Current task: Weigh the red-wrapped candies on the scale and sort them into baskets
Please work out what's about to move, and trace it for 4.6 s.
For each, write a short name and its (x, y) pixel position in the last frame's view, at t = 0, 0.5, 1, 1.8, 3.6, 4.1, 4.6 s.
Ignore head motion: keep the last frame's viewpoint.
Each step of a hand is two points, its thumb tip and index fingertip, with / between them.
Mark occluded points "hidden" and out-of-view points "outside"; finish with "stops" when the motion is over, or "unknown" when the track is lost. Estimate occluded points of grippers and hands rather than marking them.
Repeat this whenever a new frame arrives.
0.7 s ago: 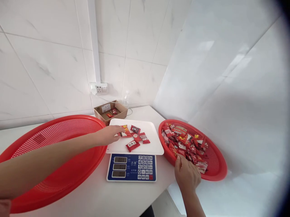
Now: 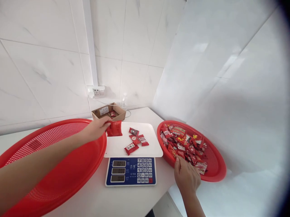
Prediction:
red candy with white label: (131, 148) (131, 148) (133, 144) (105, 135) (63, 167) hidden hidden
left hand: (109, 122)/(111, 125) (117, 136)/(118, 133) (130, 148)/(138, 143) (106, 130)/(107, 136) (86, 144)/(87, 136) unknown
right hand: (178, 158)/(178, 156) (178, 158)/(178, 156) (178, 159)/(178, 156) (178, 158)/(178, 156) (178, 160)/(178, 156) (178, 158)/(177, 156) (172, 151)/(171, 144)

